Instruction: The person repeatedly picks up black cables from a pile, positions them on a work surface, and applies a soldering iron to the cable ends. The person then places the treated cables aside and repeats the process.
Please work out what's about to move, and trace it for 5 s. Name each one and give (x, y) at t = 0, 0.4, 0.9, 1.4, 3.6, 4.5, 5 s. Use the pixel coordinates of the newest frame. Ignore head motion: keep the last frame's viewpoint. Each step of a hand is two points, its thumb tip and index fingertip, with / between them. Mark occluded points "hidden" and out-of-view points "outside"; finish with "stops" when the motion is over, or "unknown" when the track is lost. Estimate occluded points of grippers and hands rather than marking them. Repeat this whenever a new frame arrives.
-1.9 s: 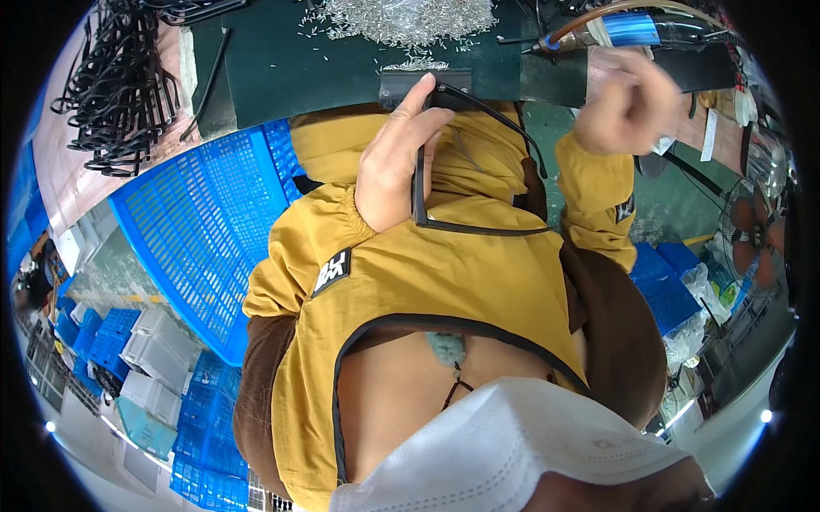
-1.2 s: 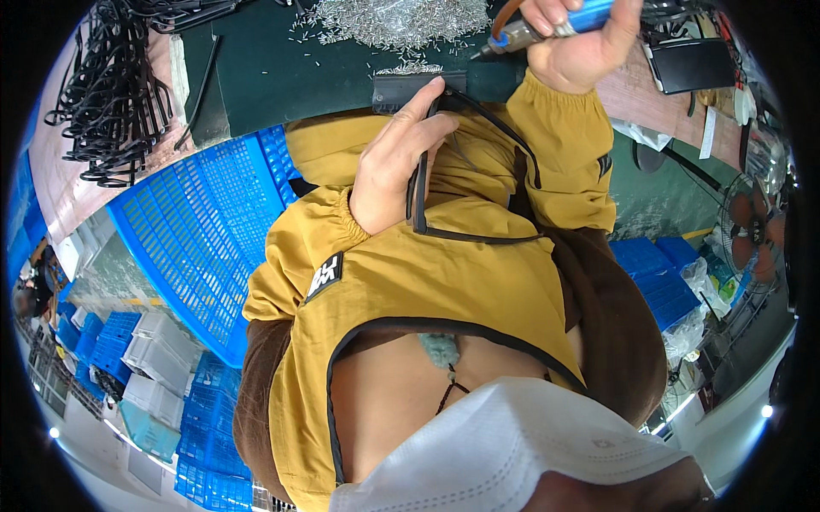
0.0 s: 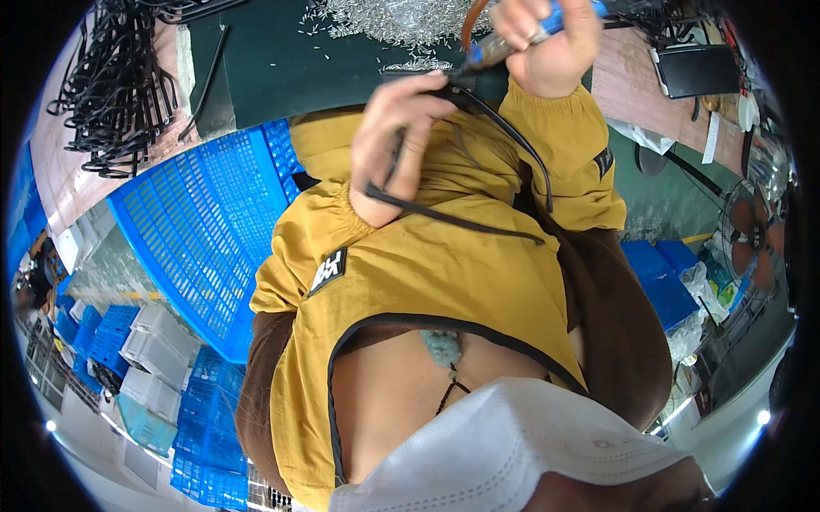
blue and black electric screwdriver: (557, 18) (589, 35) (580, 50) (581, 34) (627, 21) stops
black eyeglass frame: (396, 143) (444, 165) (438, 159) (424, 153) hidden (204, 94) (204, 94)
left hand: (429, 112)/(445, 104) (448, 117)/(467, 130) (449, 108)/(455, 132) (431, 106)/(454, 110) (225, 23)/(201, 18) unknown
right hand: outside outside outside (612, 6)/(589, 1) outside unknown

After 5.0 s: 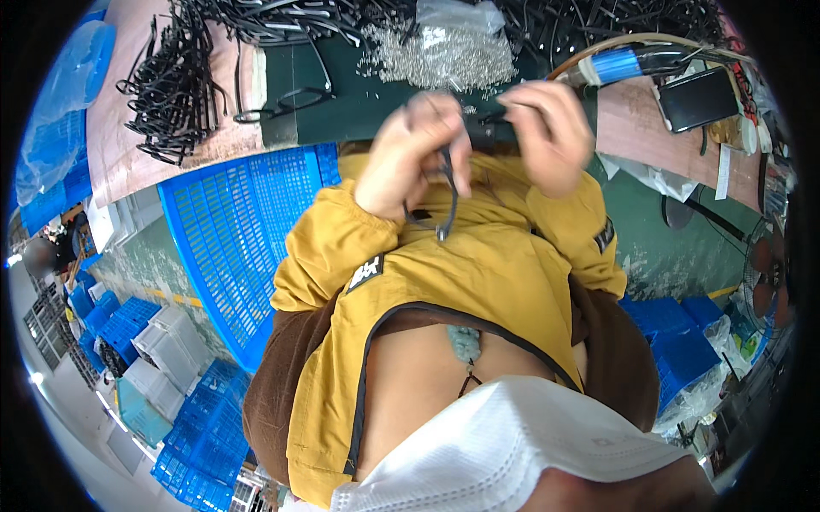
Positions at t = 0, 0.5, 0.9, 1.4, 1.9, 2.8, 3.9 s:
black eyeglass frame: (446, 173) (450, 183) (451, 176) (381, 138) (372, 134) (431, 164) (442, 181)
black temple arm: (497, 116) (497, 89) (476, 95) (360, 69) (318, 59) (415, 162) (472, 187)
black temple arm: hidden hidden hidden hidden (456, 82) (511, 102) (526, 149)
left hand: (453, 110)/(473, 119) (461, 145)/(486, 156) (459, 138)/(480, 151) (368, 100)/(397, 106) (356, 96)/(379, 101) (456, 161)/(416, 142) (454, 159)/(462, 148)
right hand: (520, 112)/(518, 99) (474, 101)/(472, 94) (464, 114)/(456, 99) outside (457, 69)/(435, 49) (485, 104)/(482, 95) (643, 25)/outside

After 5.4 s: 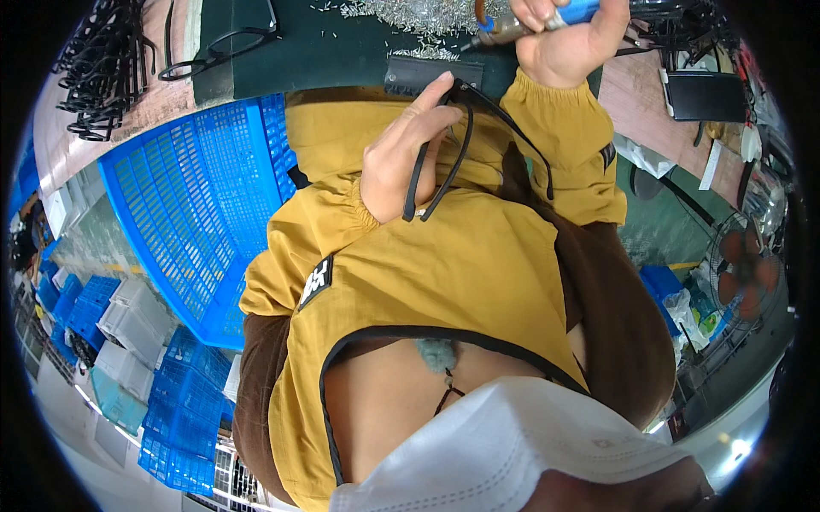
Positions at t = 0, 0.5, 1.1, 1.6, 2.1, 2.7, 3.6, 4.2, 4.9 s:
blue and black electric screwdriver: (577, 10) (626, 37) (626, 37) (626, 37) (596, 53) (570, 20) (641, 35) stops
black eyeglass frame: (422, 151) (433, 182) (450, 151) (452, 147) (449, 148) (446, 150) hidden hidden hidden
black temple arm: (459, 160) (399, 100) (483, 158) (397, 166) (343, 172) (347, 151) hidden hidden hidden
black temple arm: (519, 131) (499, 92) (470, 47) (424, 32) (383, 49) (410, 36) hidden hidden hidden
left hand: (429, 122)/(448, 111) (409, 82)/(449, 114) (454, 104)/(467, 119) (461, 103)/(477, 111) (456, 99)/(477, 104) (452, 98)/(479, 105) (178, 132)/(164, 123) unknown
right hand: outside (564, 66)/(588, 48) (457, 70)/(452, 58) (684, 59)/(682, 36) (590, 22)/outside (605, 15)/outside (369, 95)/(377, 110) (381, 136)/(385, 141) (656, 68)/(664, 49)

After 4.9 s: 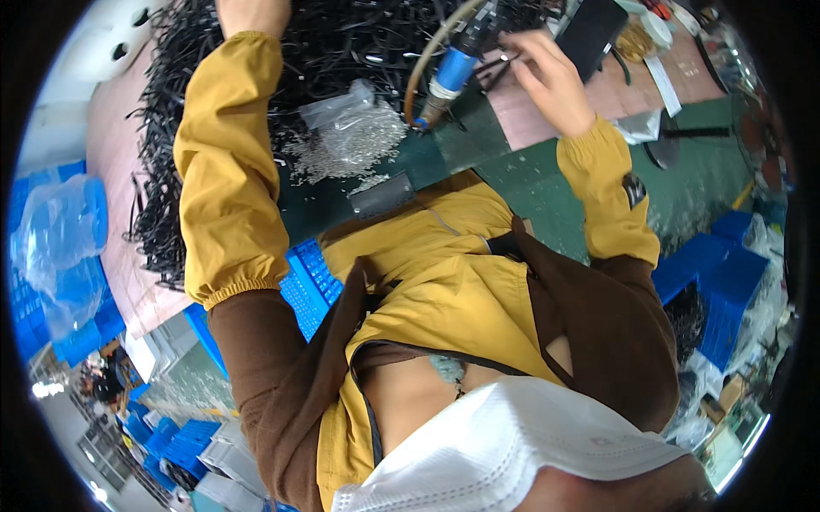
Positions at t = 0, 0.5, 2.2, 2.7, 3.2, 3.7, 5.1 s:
black eyeglass frame: hidden hidden hidden (400, 241) (400, 240) (343, 242) (402, 245)
black temple arm: hidden hidden (438, 154) (395, 151) (376, 151) (277, 189) (458, 276)
right hand: (517, 68)/(510, 47) (534, 14)/(537, 15) (403, 168)/(392, 166) (381, 171)/(380, 165) (375, 180)/(367, 173) (276, 148)/(263, 148) (448, 162)/(430, 157)

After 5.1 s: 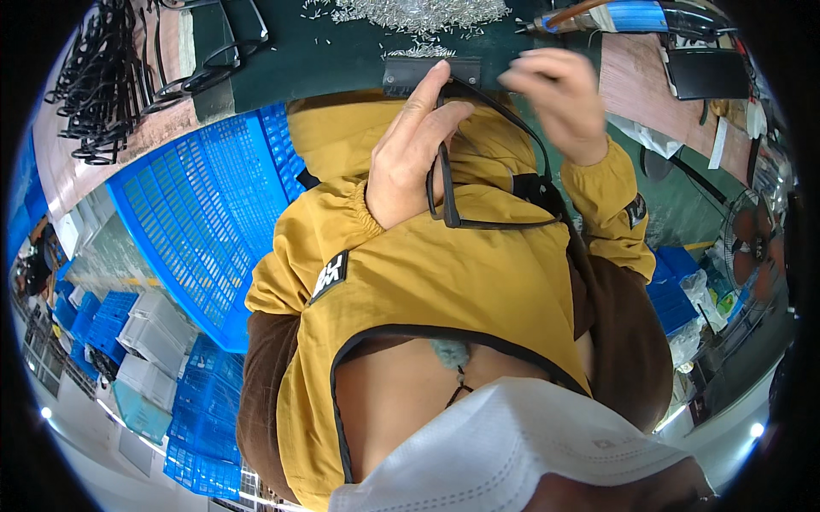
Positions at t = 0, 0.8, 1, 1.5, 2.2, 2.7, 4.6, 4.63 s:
blue and black electric screwdriver: (635, 17) (567, 4) (584, 13) (531, 10) (612, 20) (562, 32) (658, 25) (658, 25)
black eyeglass frame: (442, 154) (427, 148) (423, 152) (424, 154) (457, 150) (440, 145) hidden hidden
black temple arm: (506, 225) (494, 222) (492, 225) (493, 226) (353, 163) (334, 164) hidden hidden
black temple arm: (515, 119) (514, 111) (506, 108) (485, 96) (386, 51) (371, 46) hidden hidden
left hand: (438, 130)/(460, 105) (439, 111)/(457, 99) (439, 115)/(452, 102) (438, 117)/(453, 105) (455, 106)/(474, 132) (450, 97)/(456, 110) unknown
right hand: (545, 83)/(536, 67) outside outside outside (656, 4)/outside (617, 15)/outside unknown

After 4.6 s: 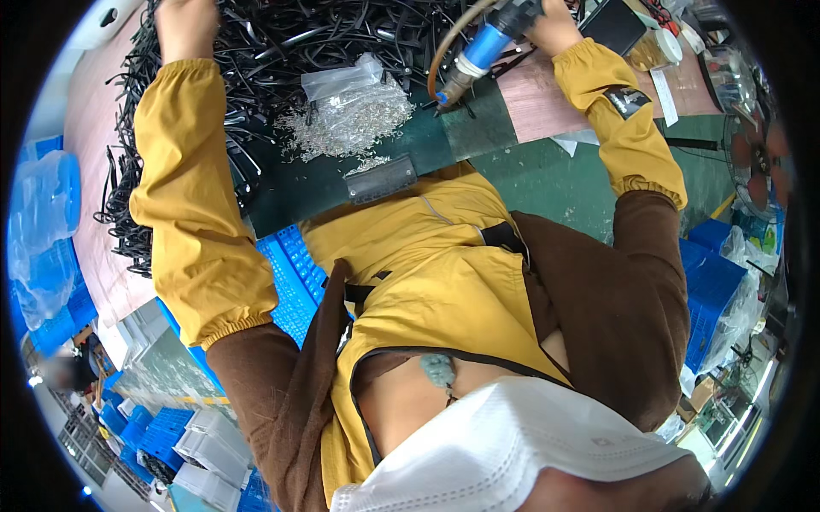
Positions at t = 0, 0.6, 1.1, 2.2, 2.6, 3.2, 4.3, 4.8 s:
black eyeglass frame: hidden hidden hidden (293, 226) (296, 208) (326, 214) (394, 227) (402, 225)
black temple arm: hidden (571, 75) (320, 70) (258, 153) hidden hidden hidden hidden
black temple arm: hidden hidden hidden hidden hidden (428, 136) (399, 131) (390, 134)
left hand: outside (134, 5)/(143, 14) (227, 137)/(269, 108) (286, 214)/(331, 213) (286, 197)/(305, 170) (305, 212)/(319, 201) (385, 191)/(413, 202) (389, 187)/(412, 200)
right hand: outside (594, 49)/(580, 45) (307, 82)/(308, 68) (255, 178)/(262, 139) outside (400, 148)/(404, 135) (381, 156)/(380, 147) (383, 161)/(382, 156)

